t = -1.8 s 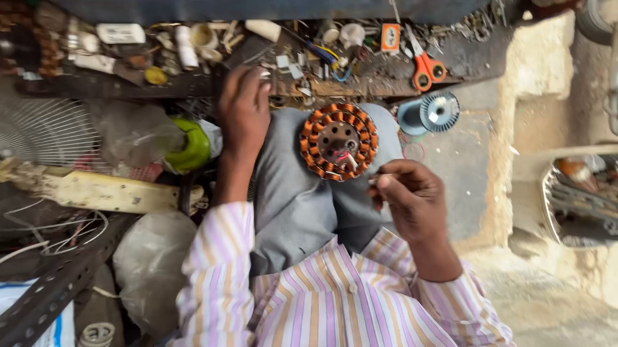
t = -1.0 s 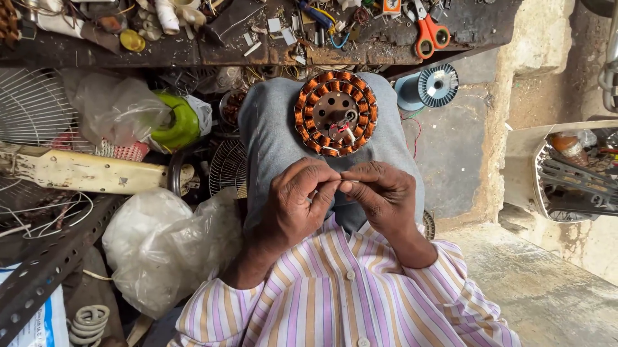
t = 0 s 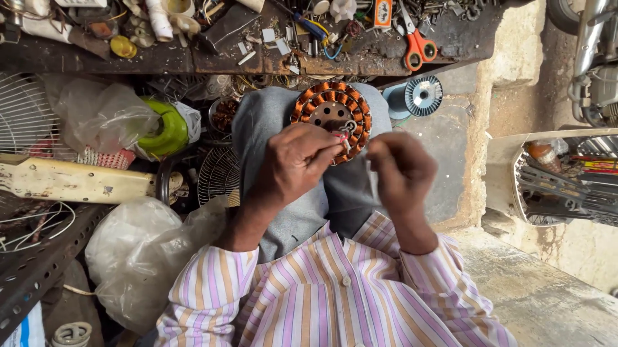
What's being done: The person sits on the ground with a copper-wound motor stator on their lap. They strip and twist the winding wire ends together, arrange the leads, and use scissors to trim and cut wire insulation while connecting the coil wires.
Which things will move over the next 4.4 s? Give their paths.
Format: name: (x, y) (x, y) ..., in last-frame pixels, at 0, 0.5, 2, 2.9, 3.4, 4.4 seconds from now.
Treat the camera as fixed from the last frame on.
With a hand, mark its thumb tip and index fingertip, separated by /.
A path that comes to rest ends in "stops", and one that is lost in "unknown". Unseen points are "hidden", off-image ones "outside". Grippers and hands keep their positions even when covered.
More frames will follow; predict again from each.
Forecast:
copper-wound motor stator: (330, 120) (328, 120) (312, 131) (308, 124) (308, 136) (313, 139)
left hand: (339, 146)/(334, 139) (340, 147)/(342, 134) (345, 158)/(340, 149) (337, 155)/(330, 149) (337, 158)/(335, 149) (339, 155)/(339, 151)
right hand: (375, 146)/(372, 147) (353, 151)/(354, 140) (365, 150)/(365, 145) (363, 151)/(360, 146) (369, 160)/(364, 145) (362, 152)/(358, 141)

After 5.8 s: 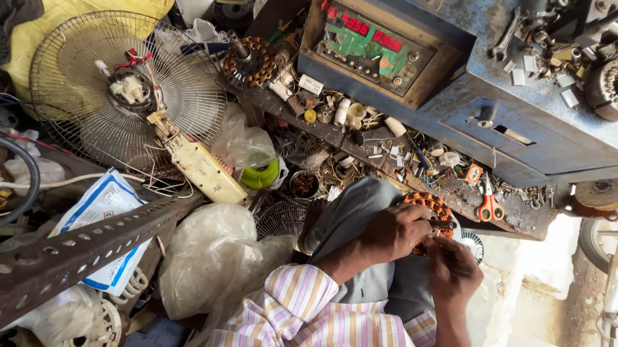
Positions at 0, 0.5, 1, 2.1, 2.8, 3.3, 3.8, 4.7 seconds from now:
copper-wound motor stator: (425, 220) (426, 221) (430, 220) (440, 217) (433, 214) stops
left hand: (428, 235)/(425, 233) (427, 251)/(434, 243) (432, 243)/(432, 242) (434, 228)/(437, 224) (429, 243)/(435, 237) (428, 241)/(434, 237) (428, 249)/(433, 233) (427, 249)/(429, 238)
right hand: (433, 245)/(436, 239) (434, 251)/(439, 247) (448, 250)/(446, 250) (434, 248)/(439, 240) (442, 251)/(443, 249) (451, 249)/(452, 248) (438, 246)/(440, 242) (433, 249)/(436, 245)

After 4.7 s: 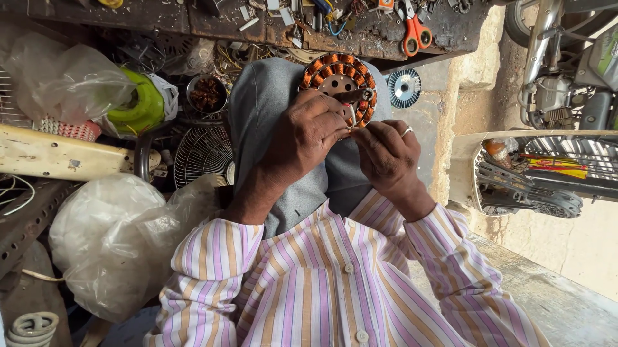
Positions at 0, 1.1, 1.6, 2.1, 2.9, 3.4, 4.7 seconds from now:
short white insulation sleeve: (407, 131) hidden hidden hidden hidden hidden (407, 113)
left hand: (348, 135)/(346, 122) (342, 128)/(343, 123) (347, 133)/(345, 126) (347, 135)/(346, 128) (345, 133)/(345, 129) (348, 137)/(341, 134) (347, 126)/(350, 120)
right hand: (356, 132)/(355, 127) (360, 141)/(360, 125) (361, 137)/(364, 117) (364, 132)/(363, 129) (369, 127)/(374, 129) (373, 129)/(379, 136) (354, 123)/(360, 123)

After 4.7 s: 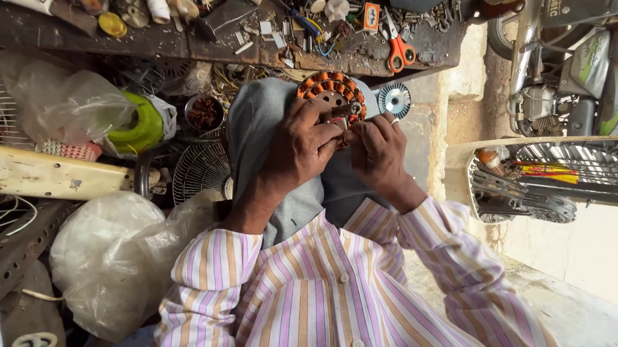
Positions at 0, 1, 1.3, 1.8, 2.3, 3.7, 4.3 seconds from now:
left hand: (339, 136)/(341, 130) (343, 132)/(343, 130) (344, 132)/(343, 128) (328, 132)/(342, 121) (340, 151)/(344, 139) (326, 136)/(339, 128) (325, 130)/(341, 123)
right hand: (346, 132)/(351, 132) (352, 138)/(352, 130) (346, 146)/(349, 133) (348, 142)/(351, 135) (350, 142)/(369, 123) (338, 152)/(344, 144) (340, 145)/(341, 134)

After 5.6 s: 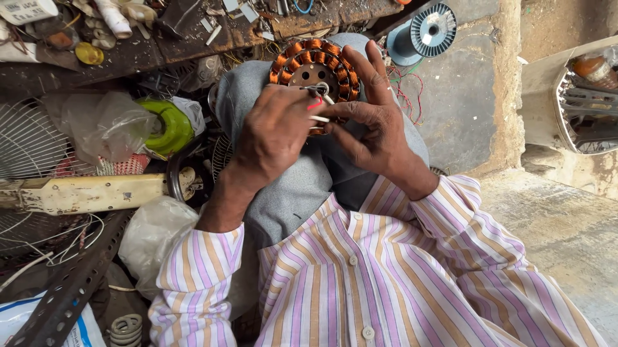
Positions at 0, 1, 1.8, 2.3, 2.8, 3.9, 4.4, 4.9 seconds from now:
copper-wound motor stator: (314, 85) (310, 87) (306, 85) (305, 95) (296, 98) (302, 89) (301, 94) (300, 94)
left hand: (313, 122)/(319, 109) (289, 108)/(281, 81) (316, 132)/(311, 121) (301, 125)/(297, 116) (222, 47)/(215, 41) (323, 134)/(324, 119) (328, 131)/(325, 120) (326, 125)/(321, 118)
right hand: (324, 130)/(323, 112) (340, 116)/(330, 102) (322, 143)/(323, 123) (352, 114)/(361, 108) (300, 101)/(294, 84) (332, 136)/(335, 120) (358, 121)/(359, 115) (351, 128)/(354, 112)

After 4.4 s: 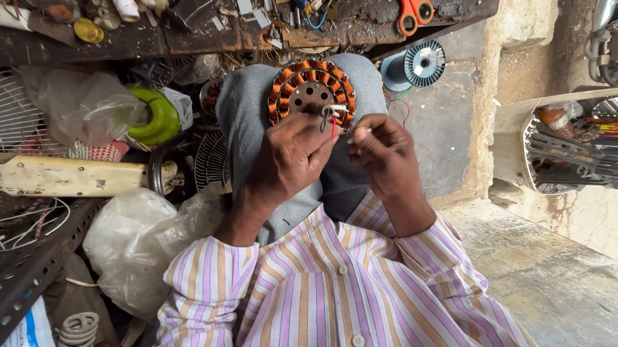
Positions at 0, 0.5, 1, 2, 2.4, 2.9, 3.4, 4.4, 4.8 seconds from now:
left hand: (333, 140)/(333, 129) (332, 134)/(328, 126) (333, 132)/(329, 123) (336, 135)/(332, 124) (335, 137)/(332, 126) (336, 137)/(333, 124) (336, 134)/(332, 120) (331, 118)/(329, 103) (328, 116)/(326, 108)
right hand: (360, 133)/(361, 128) (353, 139)/(358, 125) (342, 138)/(347, 129) (362, 134)/(359, 122) (359, 132)/(354, 124) (358, 131)/(355, 124) (344, 137)/(346, 127) (350, 124)/(352, 116) (355, 131)/(357, 119)

